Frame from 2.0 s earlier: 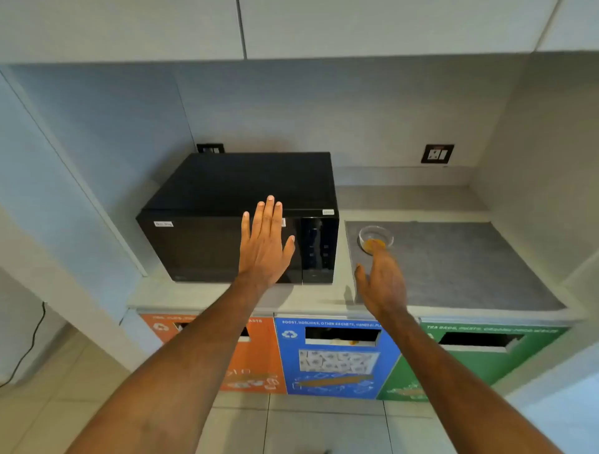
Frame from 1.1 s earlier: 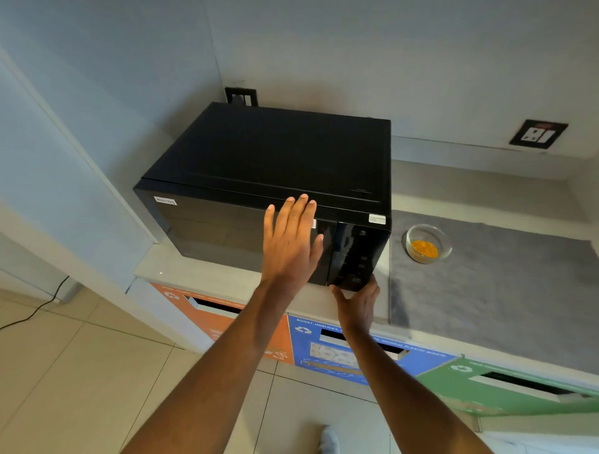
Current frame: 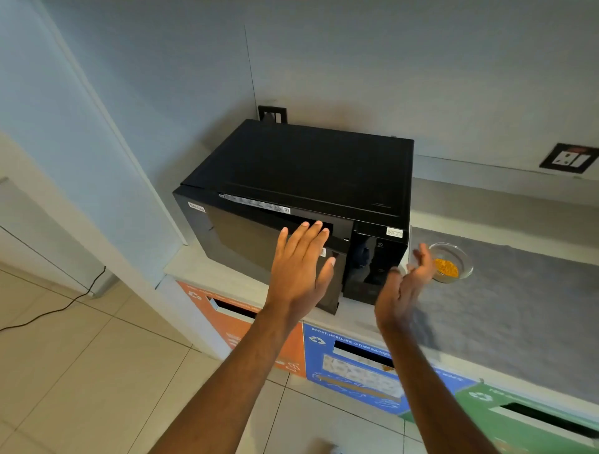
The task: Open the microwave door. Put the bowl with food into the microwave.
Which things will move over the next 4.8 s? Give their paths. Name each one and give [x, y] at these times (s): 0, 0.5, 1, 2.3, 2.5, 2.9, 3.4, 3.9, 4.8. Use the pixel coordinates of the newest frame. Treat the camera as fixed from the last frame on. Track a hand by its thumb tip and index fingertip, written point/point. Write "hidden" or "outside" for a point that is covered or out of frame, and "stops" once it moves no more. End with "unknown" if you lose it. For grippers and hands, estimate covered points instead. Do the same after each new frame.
black microwave door: [262, 251] [239, 276] [170, 285] [164, 282] stops
small glass bowl with orange food: [448, 264] [448, 264] [448, 264] [448, 264] [448, 264] [448, 262] [452, 270] [440, 313] [281, 297]
left hand: [328, 255]/[325, 229] [256, 276]/[261, 274] [167, 301]/[144, 282] [432, 304]/[425, 294] [437, 279]/[425, 272] [435, 259]/[435, 252] [439, 269]/[438, 262] [424, 315]/[424, 302] [264, 302]/[263, 289]
right hand: [393, 272]/[419, 248] [349, 260]/[355, 233] [345, 266]/[347, 249] [464, 307]/[470, 293] [466, 290]/[475, 280] [466, 273]/[464, 265] [467, 281]/[466, 275] [458, 321]/[458, 325] [297, 303]/[302, 296]

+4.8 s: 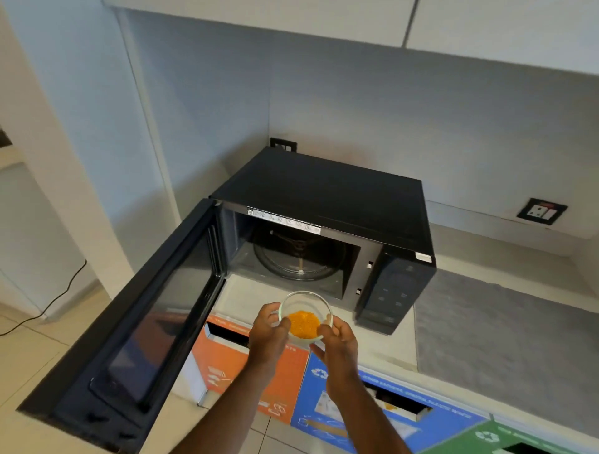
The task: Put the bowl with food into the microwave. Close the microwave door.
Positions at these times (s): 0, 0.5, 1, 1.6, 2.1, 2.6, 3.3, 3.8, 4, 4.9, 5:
black microwave door: [150, 323] [150, 323] [150, 323] [150, 323] [150, 323] [150, 323] [154, 308] [180, 307] [216, 309] [278, 260] [277, 260]
small glass bowl with orange food: [305, 317] [298, 263] [302, 243] [300, 240] [302, 241] [302, 241] [302, 241] [302, 241] [302, 241] hidden hidden
left hand: [287, 322]/[284, 309] [283, 267]/[285, 257] [294, 244]/[293, 239] [291, 238]/[291, 237] [289, 256]/[278, 247] [274, 294]/[263, 279] [231, 274]/[216, 238] [201, 306]/[173, 282] [257, 308]/[233, 270] [353, 274]/[346, 239] [352, 273]/[345, 238]
right hand: [323, 324]/[325, 318] [313, 268]/[315, 262] [313, 249]/[312, 245] [309, 241]/[310, 238] [310, 262]/[315, 258] [318, 303]/[325, 292] [396, 268]/[415, 245] [394, 289]/[416, 258] [394, 287]/[416, 257] [381, 269]/[404, 247] [382, 267]/[404, 248]

